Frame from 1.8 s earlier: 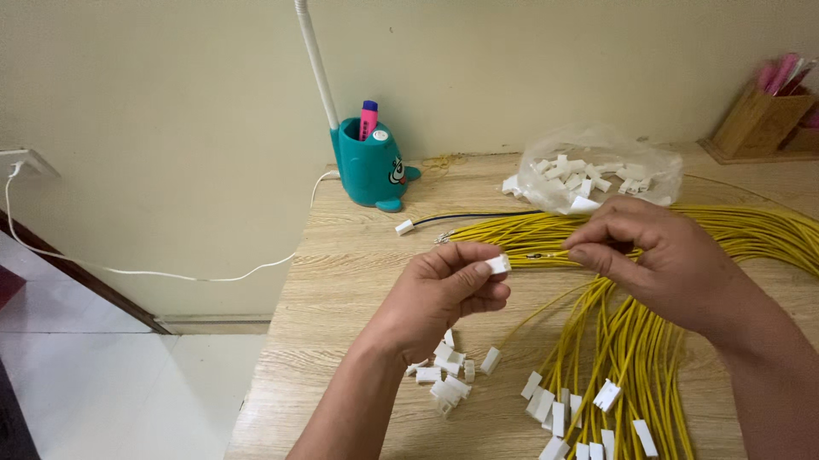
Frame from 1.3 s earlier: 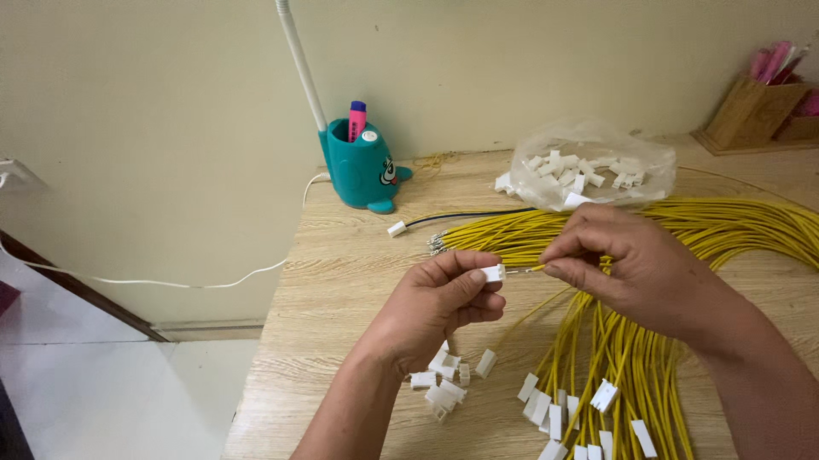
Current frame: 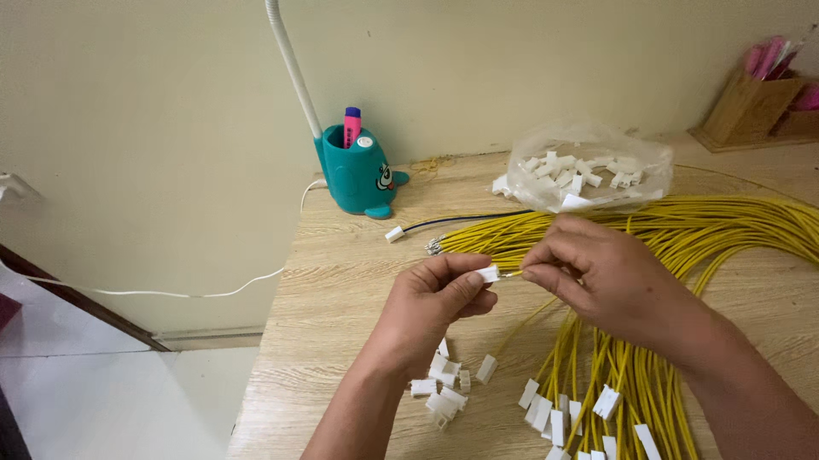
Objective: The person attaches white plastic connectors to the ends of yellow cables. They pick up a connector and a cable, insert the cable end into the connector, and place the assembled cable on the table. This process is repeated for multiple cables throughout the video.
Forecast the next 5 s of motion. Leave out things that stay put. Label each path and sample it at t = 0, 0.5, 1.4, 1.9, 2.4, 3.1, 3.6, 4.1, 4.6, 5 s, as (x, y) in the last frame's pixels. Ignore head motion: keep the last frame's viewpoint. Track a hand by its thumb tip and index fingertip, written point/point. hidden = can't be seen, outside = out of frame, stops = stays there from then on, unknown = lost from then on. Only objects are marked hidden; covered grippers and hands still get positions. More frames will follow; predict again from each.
white plastic connector: (488, 273) (477, 274) (481, 271) (485, 272) (489, 273) (492, 279) (493, 279) (496, 277) (493, 281) (502, 299)
yellow cable: (518, 273) (528, 265) (524, 274) (529, 272) (515, 273) (514, 281) (508, 278) (526, 272) (503, 280) (510, 302)
left hand: (478, 277)/(487, 262) (471, 275)/(481, 265) (470, 269)/(479, 259) (474, 274)/(481, 261) (480, 277)/(482, 267) (486, 280)/(485, 271) (488, 283)/(487, 272) (485, 283)/(487, 270) (489, 285)/(489, 273) (475, 375)/(470, 337)
right hand: (528, 274)/(530, 274) (539, 260)/(547, 270) (536, 272)/(534, 270) (537, 271)/(539, 271) (515, 275)/(524, 277) (519, 280)/(521, 280) (515, 281)/(518, 279) (514, 277)/(519, 277) (511, 285)/(511, 285) (527, 302)/(526, 301)

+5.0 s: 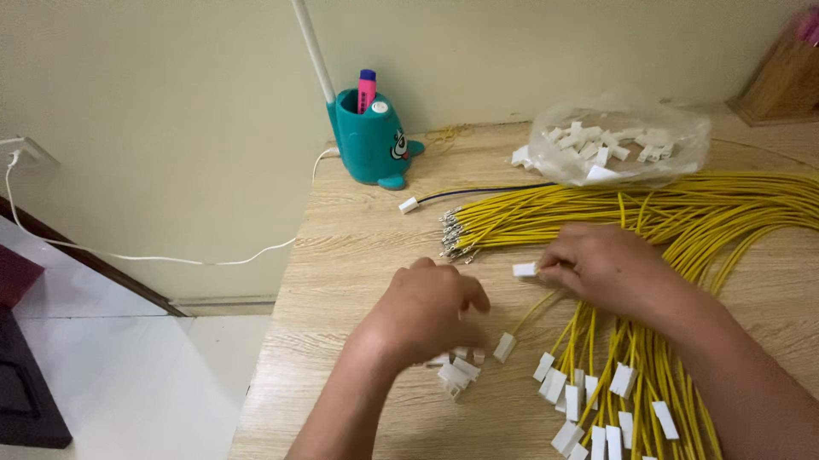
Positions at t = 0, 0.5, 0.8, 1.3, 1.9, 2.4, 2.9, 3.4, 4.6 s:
white plastic connector: (523, 270) (495, 327) stops
white plastic connector: hidden hidden (449, 256) (489, 243) (492, 247) (503, 254) (500, 251) (493, 255) (505, 254)
yellow cable: hidden hidden (487, 236) (566, 228) (563, 243) (518, 273) (507, 275) (565, 244) (554, 254)
left hand: (490, 347)/(485, 309) (486, 350)/(478, 327) (451, 267)/(456, 254) (484, 251)/(486, 234) (491, 254)/(492, 235) (504, 266)/(502, 236) (505, 263)/(506, 218) (492, 262)/(506, 239) (497, 258)/(507, 248)
right hand: (544, 277)/(543, 276) (523, 244)/(520, 236) (488, 235)/(502, 232) (580, 229)/(572, 228) (576, 246)/(575, 248) (530, 276)/(521, 272) (519, 280)/(517, 280) (574, 249)/(578, 242) (563, 254)/(569, 254)

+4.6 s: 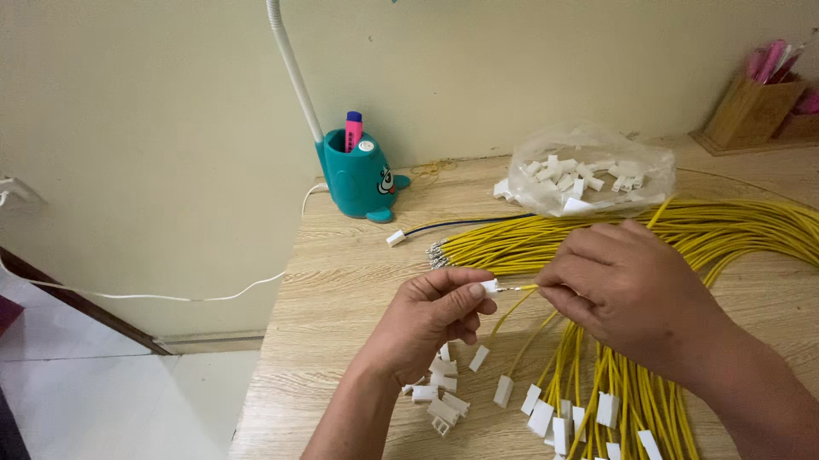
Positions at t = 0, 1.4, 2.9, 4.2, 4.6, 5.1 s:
white plastic connector: (488, 287) (497, 290) (483, 399) stops
yellow cable: (532, 287) (523, 294) (525, 375) stops
white plastic connector: hidden hidden hidden (471, 280) (491, 289) (503, 303)
yellow cable: hidden hidden (477, 268) (532, 261) (566, 264) (558, 300)
left hand: (480, 292)/(490, 281) (493, 291)/(500, 283) (463, 338)/(441, 325) (479, 283)/(485, 256) (508, 307)/(505, 278) (518, 322)/(516, 291)
right hand: (541, 288)/(546, 287) (539, 293)/(540, 283) (489, 267)/(491, 266) (560, 275)/(544, 266) (584, 270)/(561, 256) (579, 305)/(558, 288)

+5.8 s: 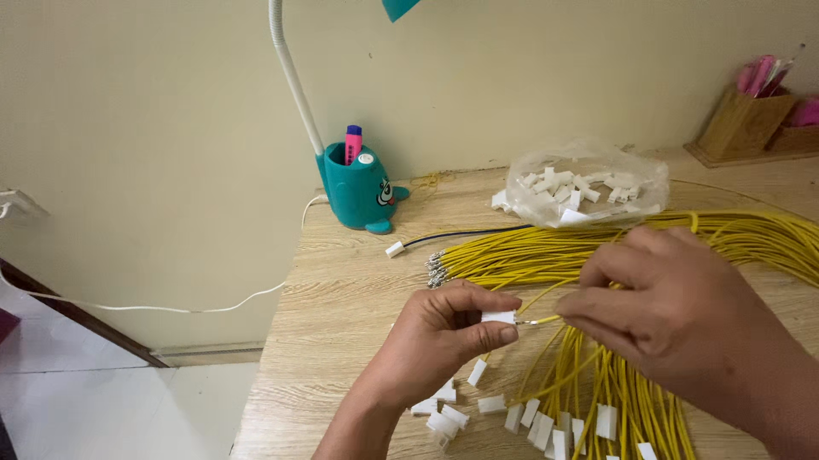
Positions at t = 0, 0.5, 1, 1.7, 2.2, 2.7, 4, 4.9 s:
white plastic connector: (499, 318) (497, 311) (493, 304) (479, 413) stops
yellow cable: (550, 319) (531, 314) (519, 308) (529, 391) stops
white plastic connector: hidden hidden hidden hidden hidden hidden (475, 287) (483, 302)
yellow cable: hidden hidden hidden (488, 294) (478, 303) (519, 264) (537, 270) (538, 291)
left hand: (516, 333)/(518, 307) (512, 323)/(516, 301) (513, 313)/(513, 298) (440, 342)/(450, 327) (454, 398)/(457, 375) (442, 366)/(439, 354) (476, 293)/(471, 270) (481, 305)/(487, 291)
right hand: (562, 315)/(564, 313) (538, 319)/(534, 307) (525, 308)/(528, 305) (533, 300)/(543, 300) (481, 293)/(489, 300) (527, 268)/(524, 261) (549, 280)/(549, 280) (554, 292)/(552, 289)

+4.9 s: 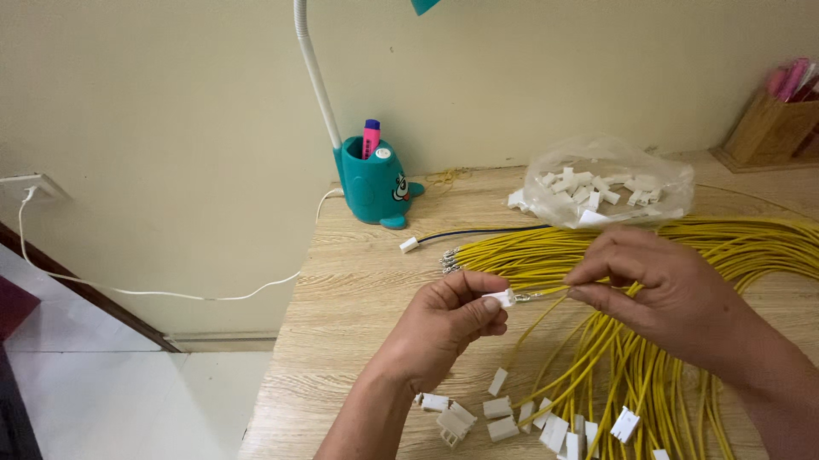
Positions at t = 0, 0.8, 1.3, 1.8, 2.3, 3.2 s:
yellow cable: (557, 290) (555, 295) (554, 296) (559, 286) (554, 298) (535, 299)
right hand: (573, 292)/(571, 289) (571, 297)/(568, 289) (571, 297)/(571, 295) (576, 295)/(577, 293) (571, 302)/(569, 300) (546, 308)/(537, 292)

